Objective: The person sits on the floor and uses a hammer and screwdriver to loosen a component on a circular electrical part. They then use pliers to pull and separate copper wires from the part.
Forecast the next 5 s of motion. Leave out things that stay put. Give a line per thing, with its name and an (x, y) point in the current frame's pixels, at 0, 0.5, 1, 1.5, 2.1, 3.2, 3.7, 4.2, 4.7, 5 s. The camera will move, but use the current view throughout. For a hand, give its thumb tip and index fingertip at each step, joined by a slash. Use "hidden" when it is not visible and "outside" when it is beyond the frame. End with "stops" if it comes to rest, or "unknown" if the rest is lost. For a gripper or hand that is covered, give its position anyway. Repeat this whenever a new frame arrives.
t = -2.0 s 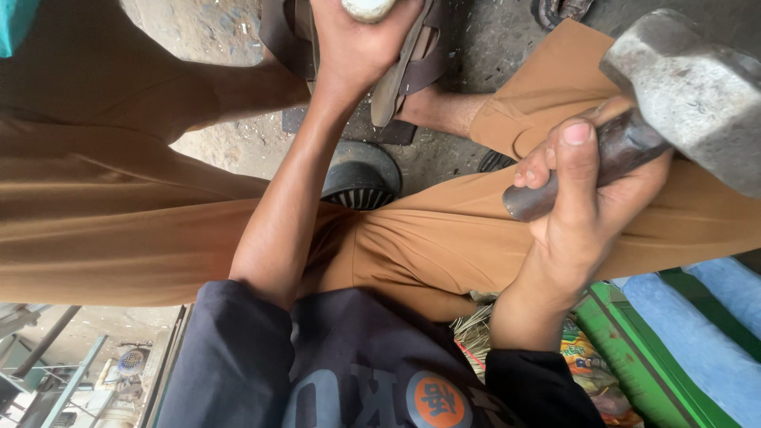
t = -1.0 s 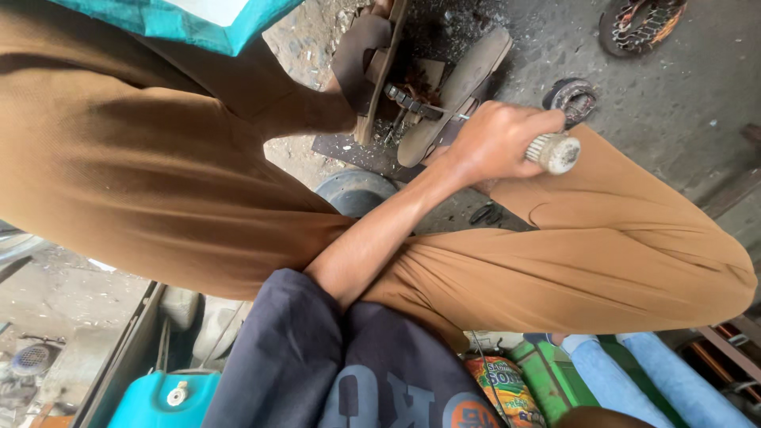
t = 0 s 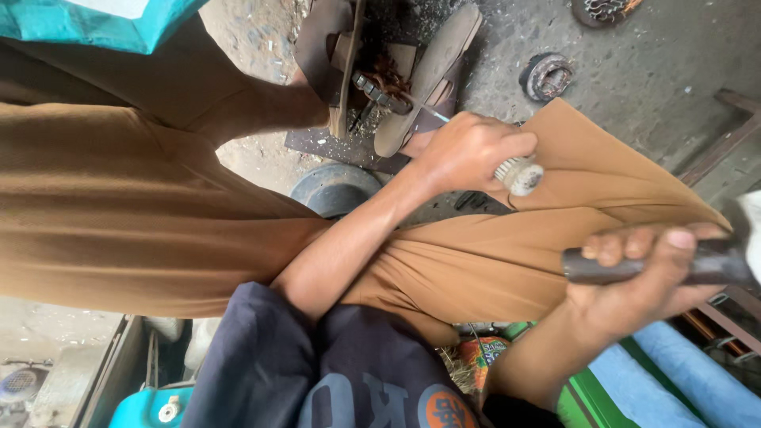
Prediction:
steel club hammer: (708, 259) (614, 364) (536, 193) (626, 220) (580, 200) (618, 225) (596, 215) (588, 208) (663, 221) (727, 232)
screwdriver with ribbed off-white handle: (502, 164) (474, 145) (464, 124) (530, 171) (504, 165) (415, 72) (453, 94) (483, 110) (506, 123) (499, 120)
round motor stator with copper windings: (382, 92) (382, 92) (382, 92) (383, 80) (384, 68) hidden hidden hidden (378, 88) (378, 88)
left hand: (504, 172)/(513, 149) (492, 152)/(485, 131) (491, 138)/(482, 114) (406, 93)/(439, 34) (368, 54)/(379, 17) (473, 76)/(444, 76) unknown
right hand: (656, 249)/(673, 249) (613, 258)/(635, 258) (506, 200)/(539, 190) (537, 197)/(601, 188) (506, 183)/(563, 168) (560, 216)/(566, 217) (545, 212)/(547, 211) (533, 215)/(540, 214) (688, 265)/(711, 259) (663, 191)/(677, 191)

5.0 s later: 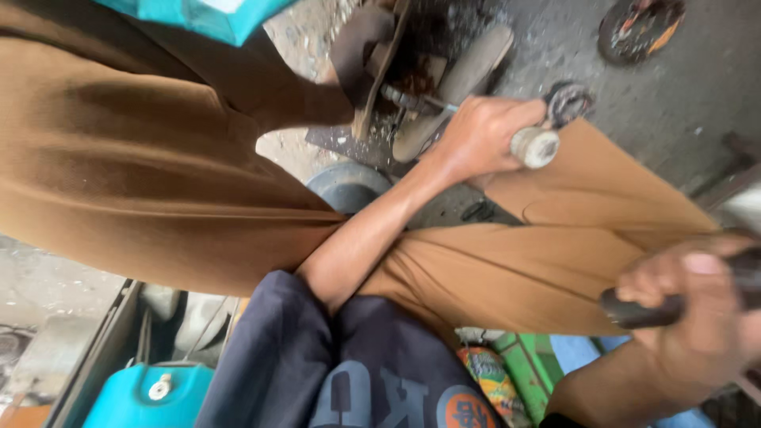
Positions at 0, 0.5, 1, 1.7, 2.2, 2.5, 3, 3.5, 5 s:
steel club hammer: (731, 276) (732, 355) (732, 284) (705, 326) (679, 203) (696, 227) (620, 213) (657, 384) (489, 121)
screwdriver with ribbed off-white handle: (520, 140) (524, 110) (539, 141) (520, 108) (535, 151) (520, 147) (511, 142) hidden (469, 71)
left hand: (554, 144)/(545, 123) (554, 115)/(535, 99) (559, 144)/(548, 128) (540, 109)/(521, 93) (547, 155)/(544, 137) (537, 147)/(527, 132) (520, 137)/(520, 117) (488, 69)/(524, 19) (347, 29)/(357, 52)
right hand: (675, 230)/(687, 231) (749, 268)/(754, 271) (734, 222)/(730, 231) (689, 237)/(706, 235) (632, 210)/(645, 213) (653, 230)/(669, 237) (558, 201)/(577, 198) (642, 366)/(646, 363) (363, 106)/(356, 61)

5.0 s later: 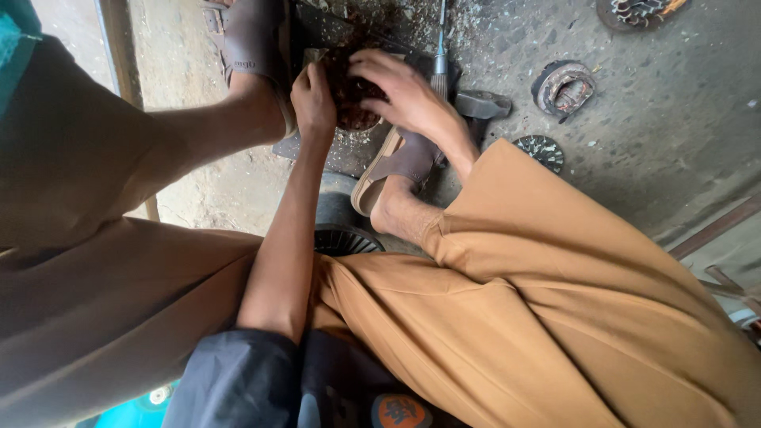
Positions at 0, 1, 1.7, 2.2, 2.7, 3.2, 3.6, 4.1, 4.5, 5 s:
round motor stator with copper windings: (353, 93) (345, 90) (353, 93) (355, 86) (359, 97) (365, 115) (374, 140) (364, 210) (398, 195) (421, 195)
grey metal scissors: hidden hidden hidden hidden (499, 187) (496, 172) (684, 376) (442, 228) (448, 203) (451, 195)
left hand: (312, 26)/(332, 48) outside/(324, 12) (316, 1)/(340, 36) outside/(343, 38) outside/(315, 22) outside outside outside (379, 27)/(409, 8) (413, 24)/(427, 33)
right hand: (344, 105)/(329, 59) (346, 92)/(316, 44) (337, 84)/(333, 59) (378, 57)/(367, 43) (403, 48)/(416, 23) (506, 144)/(537, 137) (743, 393)/(738, 356) (447, 189)/(442, 170) (449, 166)/(440, 162) (451, 166)/(442, 168)

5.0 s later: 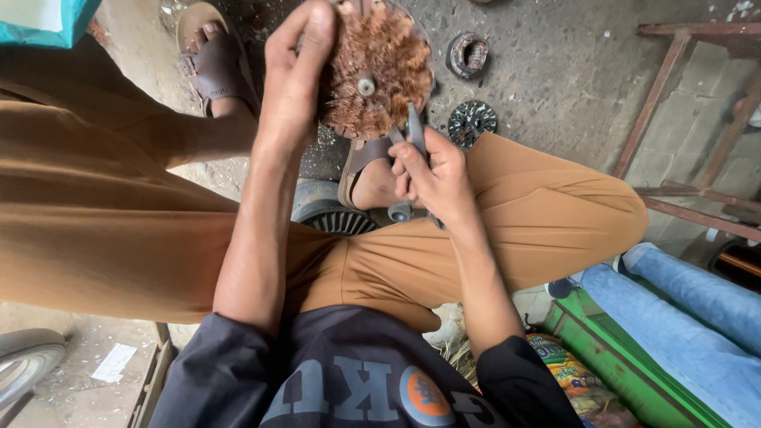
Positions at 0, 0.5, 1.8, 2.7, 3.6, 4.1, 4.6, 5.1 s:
round motor stator with copper windings: (371, 74) (358, 66) (370, 75) (363, 115) (342, 114) (341, 114) (355, 115) (352, 134)
grey metal scissors: (411, 160) (438, 167) (430, 137) (452, 134) (439, 156) (447, 141) (434, 155) (461, 133)
left hand: (334, 22)/(347, 37) (316, 20)/(335, 12) (360, 65)/(345, 44) (367, 90)/(360, 78) (353, 71)/(326, 78) (345, 66)/(319, 83) (340, 56)/(327, 86) (355, 77)/(329, 100)
right hand: (404, 146)/(398, 153) (423, 146)/(420, 157) (394, 118)/(405, 118) (399, 146)/(410, 137) (400, 151)/(411, 146) (406, 142)/(422, 147) (381, 141)/(398, 142) (401, 149)/(416, 146)

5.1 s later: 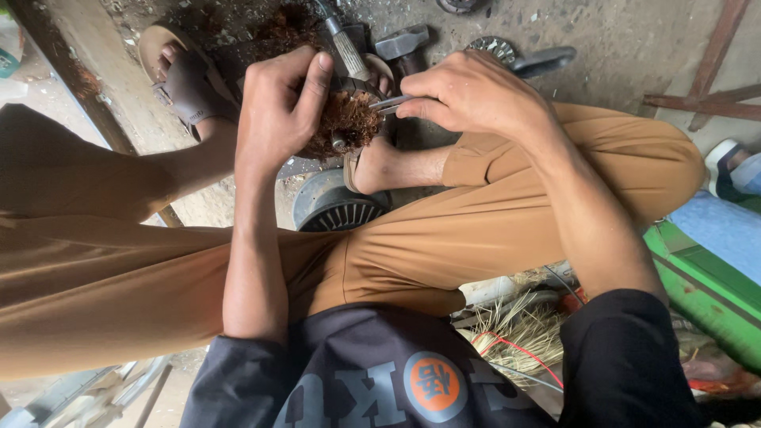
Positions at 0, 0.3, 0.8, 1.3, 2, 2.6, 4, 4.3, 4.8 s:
round motor stator with copper windings: (340, 117) (340, 117) (316, 53) (309, 33) (311, 30) (324, 34) (326, 35) (326, 33) (318, 28)
grey metal scissors: (464, 83) (448, 91) (434, 117) (412, 154) (372, 168) (368, 148) (377, 108) (395, 142) (360, 119)
left hand: (324, 53)/(307, 85) (331, 51)/(314, 76) outside/(262, 23) outside (212, 7)/(253, 44) (260, 36)/(276, 46) outside outside/(281, 7) outside/(268, 10)
right hand: (403, 115)/(421, 106) (387, 117)/(399, 108) (428, 87)/(414, 96) (397, 134)/(391, 137) (358, 136)/(354, 145) (361, 93)/(355, 102) (367, 98)/(367, 103) (382, 107)/(375, 122) (349, 108)/(346, 114)

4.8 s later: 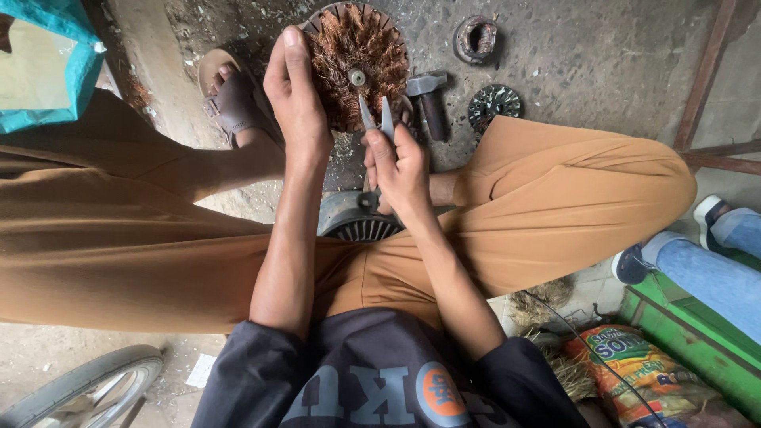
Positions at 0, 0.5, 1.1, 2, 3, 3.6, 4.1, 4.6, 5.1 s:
round motor stator with copper windings: (354, 68) (344, 64) (346, 55) (357, 71) (322, 58) (330, 93) (342, 76) (321, 56) (322, 41)
grey metal scissors: (380, 149) (371, 136) (368, 136) (386, 187) (417, 162) (392, 170) (394, 158) (398, 151) (412, 130)
left hand: (287, 34)/(314, 50) (273, 57)/(304, 50) (287, 65)/(300, 33) (359, 26)/outside (320, 30)/outside (340, 69)/(338, 22) (356, 58)/(354, 13) (320, 23)/outside outside
right hand: (373, 137)/(367, 144) (368, 125)/(372, 135) (360, 124)/(363, 137) (397, 134)/(375, 134) (385, 137)/(385, 154) (365, 157)/(369, 159) (364, 144)/(374, 147) (366, 130)/(370, 144) (379, 98)/(380, 79)

